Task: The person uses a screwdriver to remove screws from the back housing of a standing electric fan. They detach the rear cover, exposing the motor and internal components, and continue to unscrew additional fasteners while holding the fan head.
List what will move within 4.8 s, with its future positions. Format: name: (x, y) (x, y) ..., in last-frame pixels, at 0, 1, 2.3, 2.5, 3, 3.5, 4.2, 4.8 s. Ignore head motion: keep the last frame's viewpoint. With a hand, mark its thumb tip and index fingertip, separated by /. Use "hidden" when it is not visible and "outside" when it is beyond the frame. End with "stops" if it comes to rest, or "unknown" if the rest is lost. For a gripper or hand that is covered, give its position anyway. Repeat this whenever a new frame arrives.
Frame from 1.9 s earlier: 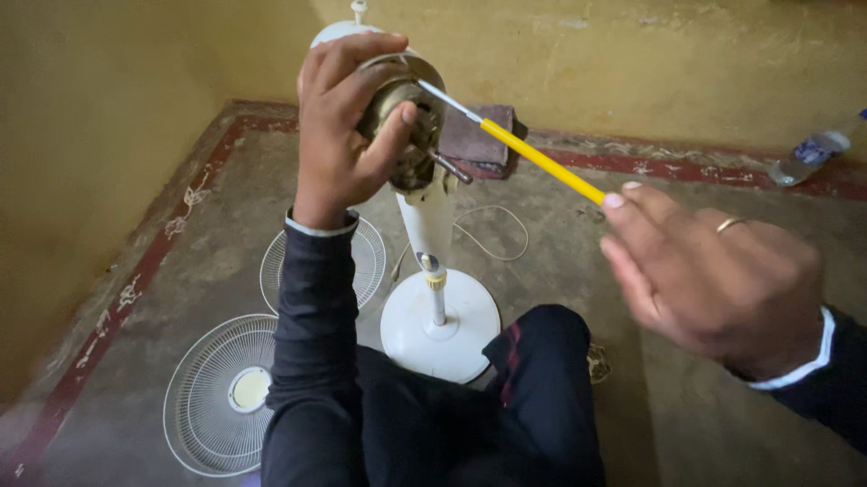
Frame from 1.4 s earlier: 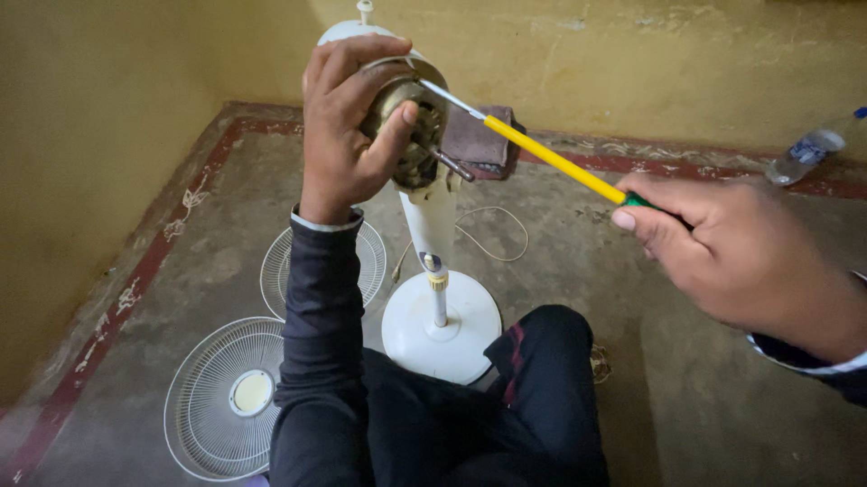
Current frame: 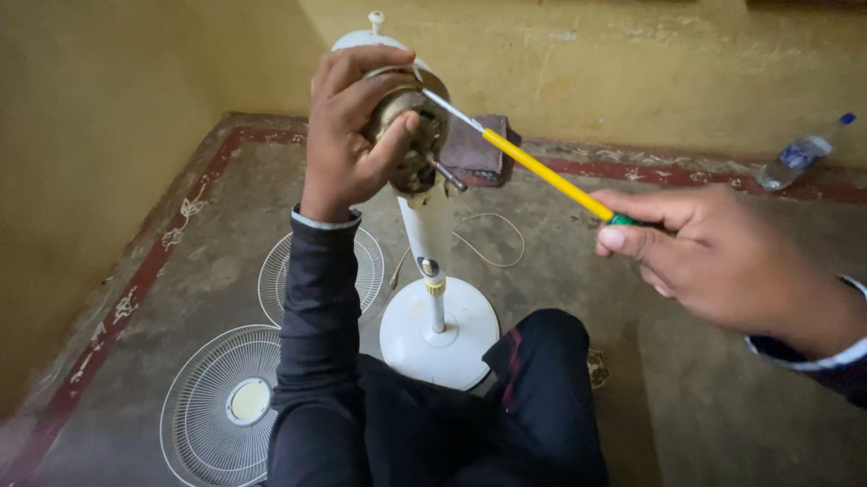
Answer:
yellow screwdriver with green handle: (569, 189) (569, 171) (586, 174) (581, 181) (580, 180) (578, 187) (587, 179) (579, 180)
left hand: (419, 119)/(413, 84) (420, 113)/(411, 78) (413, 121)/(405, 81) (412, 121)/(403, 81) (410, 121)/(401, 80) (404, 126)/(397, 82) (534, 177)/(584, 147) (557, 192)/(572, 157)
right hand: (617, 238)/(593, 216) (633, 231)/(617, 176) (640, 232)/(647, 189) (648, 252)/(638, 208) (643, 248)/(642, 210) (639, 250)/(644, 212) (656, 242)/(625, 235) (631, 237)/(656, 201)

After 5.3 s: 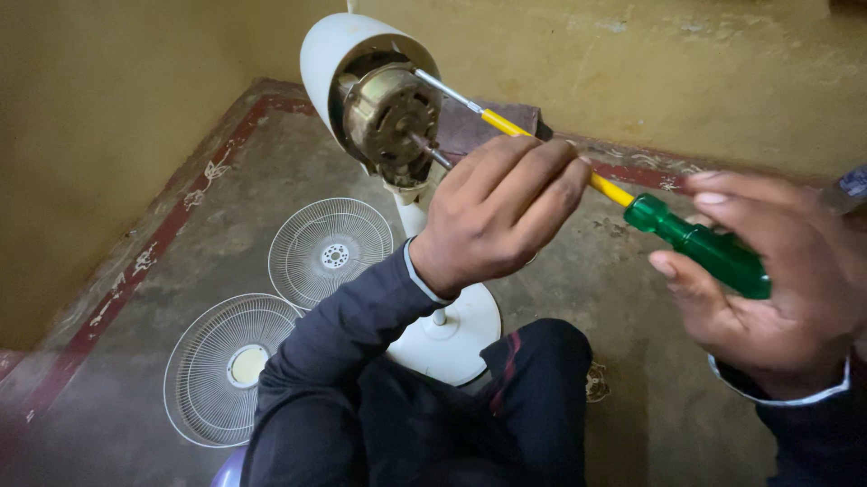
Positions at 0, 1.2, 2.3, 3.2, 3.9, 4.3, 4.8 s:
yellow screwdriver with green handle: (599, 184) (581, 198) (569, 193) (582, 189) (662, 182) (611, 195) (612, 174)
white pedestal fan: (412, 208) (414, 152) (422, 208) (438, 206) (431, 199) (428, 207) (441, 207)
left hand: (559, 184)/(583, 151) (446, 185)/(450, 174) (405, 121)/(371, 88) (448, 138)/(390, 91) (386, 146)/(348, 102) (416, 127)/(374, 83) (454, 109)/(400, 62)
right hand: (659, 253)/(711, 201) (665, 290)/(657, 272) (655, 291)/(664, 258) (667, 302)/(689, 277) (735, 300)/(771, 291) (717, 305)/(743, 292) (711, 300)/(726, 270)

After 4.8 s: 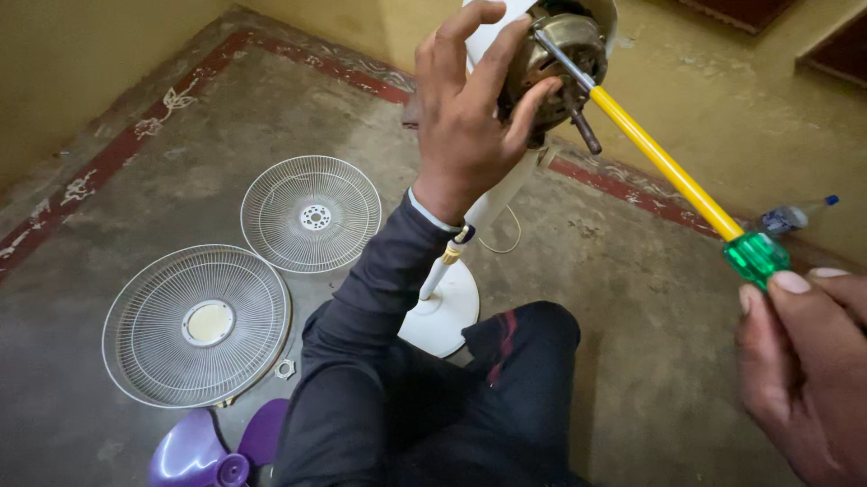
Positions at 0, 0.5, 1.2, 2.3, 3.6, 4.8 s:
yellow screwdriver with green handle: (681, 180) (676, 184) (657, 172) (605, 252) (699, 88) (612, 22)
white pedestal fan: (508, 183) (532, 151) (499, 157) (474, 195) (485, 194) (485, 190)
left hand: (547, 83)/(519, 18) (549, 94)/(514, 50) (518, 190)/(454, 122) (503, 224)/(484, 169) (456, 91)/(456, 77) (495, 108)/(486, 82)
right hand: (757, 311)/(779, 285) (740, 304)/(769, 281) (654, 259)/(639, 239) (581, 292)/(583, 278) (623, 108)/(614, 72) (596, 46)/(556, 24)

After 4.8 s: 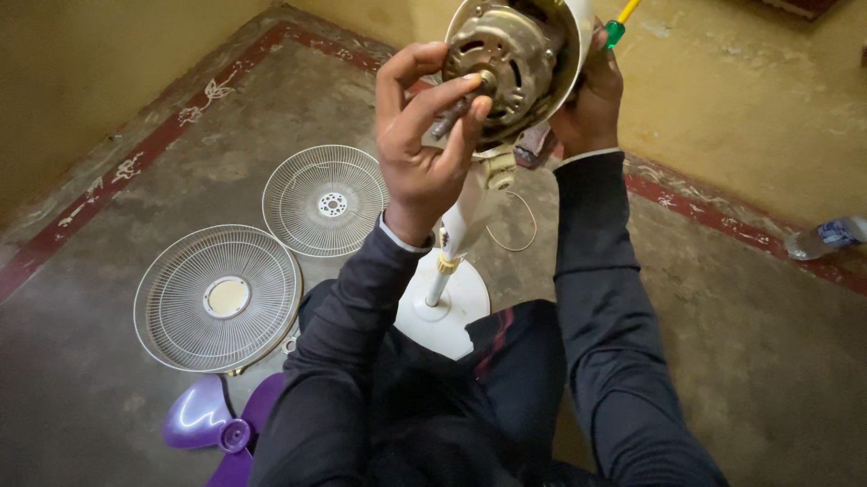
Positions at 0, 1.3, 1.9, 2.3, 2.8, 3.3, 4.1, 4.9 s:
white pedestal fan: (480, 187) (512, 149) (512, 159) (504, 164) (494, 182) stops
left hand: (483, 103)/(473, 76) (550, 140)/(470, 84) (536, 163)/(438, 85) (516, 162)/(457, 105) (475, 105)/(481, 83) (481, 106)/(485, 85) (472, 102)/(480, 86) (479, 106)/(483, 93)
right hand: (610, 37)/(569, 12) (596, 50)/(530, 34) (578, 77)/(531, 63) (569, 80)/(528, 69) (567, 68)/(530, 60) (566, 62)/(535, 58) (551, 63)/(527, 62) (553, 74)/(538, 75)

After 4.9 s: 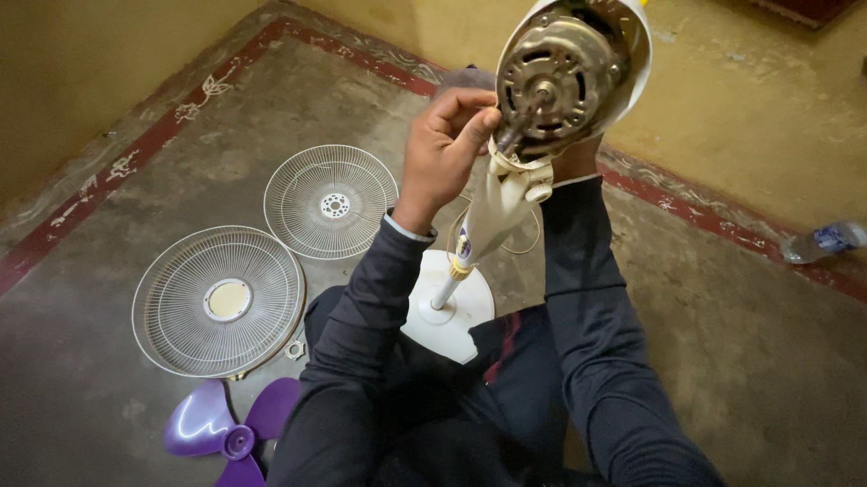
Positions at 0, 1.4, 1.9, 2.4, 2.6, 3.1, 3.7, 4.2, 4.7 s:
yellow screwdriver with green handle: hidden (733, 27) (715, 29) (727, 26) (712, 22) (717, 16) (707, 22) (700, 32) hidden
white pedestal fan: (501, 192) (499, 197) (497, 193) (506, 199) (500, 206) (508, 207) (502, 214) (493, 213) (500, 220)
left hand: (492, 113)/(495, 101) (486, 121)/(499, 79) (485, 118)/(497, 84) (489, 121)/(511, 79) (494, 116)/(541, 79) (502, 126)/(548, 54) (489, 136)/(529, 78) (474, 117)/(512, 113) (484, 137)/(519, 79)
right hand: (561, 83)/(546, 83) (679, 12)/(676, 39) (672, 20)/(688, 30) (685, 7)/(689, 18) (674, 1)/(667, 28) outside (658, 7)/(659, 10) (658, 9)/(670, 26) unknown

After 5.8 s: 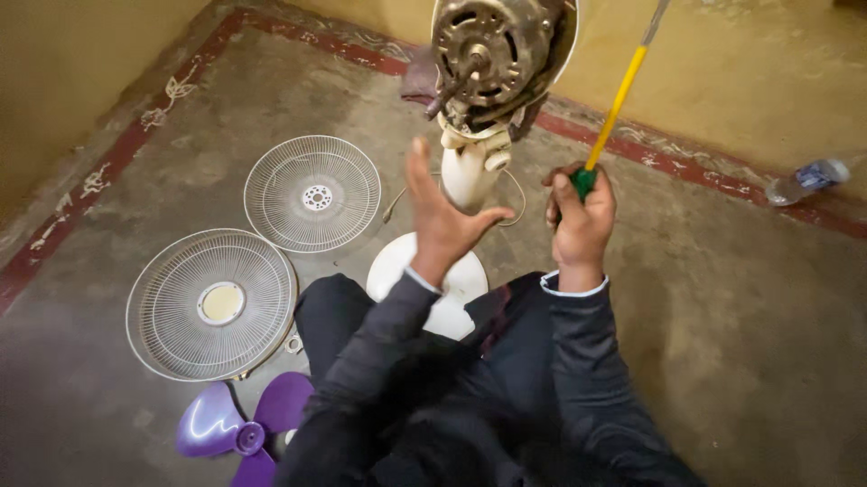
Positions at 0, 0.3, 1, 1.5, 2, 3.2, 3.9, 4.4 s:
yellow screwdriver with green handle: (615, 111) (600, 150) (612, 229) (621, 268) (555, 293) (560, 289) (550, 279) (614, 282)
white pedestal fan: (469, 168) (472, 159) (451, 145) (428, 172) (452, 170) (448, 227) (439, 223) (452, 219)
left hand: (514, 205)/(416, 131) (496, 181)/(455, 134) (449, 165)/(471, 115) (410, 178)/(426, 133) (475, 170)/(411, 124) (491, 154)/(472, 74) (504, 135)/(479, 75) (523, 154)/(525, 78)
right hand: (561, 174)/(566, 175) (564, 210)/(567, 207) (595, 292)/(607, 270) (599, 336)/(625, 311) (557, 363)/(580, 338) (585, 379)/(605, 354) (591, 387)/(613, 376) (645, 396)/(661, 410)

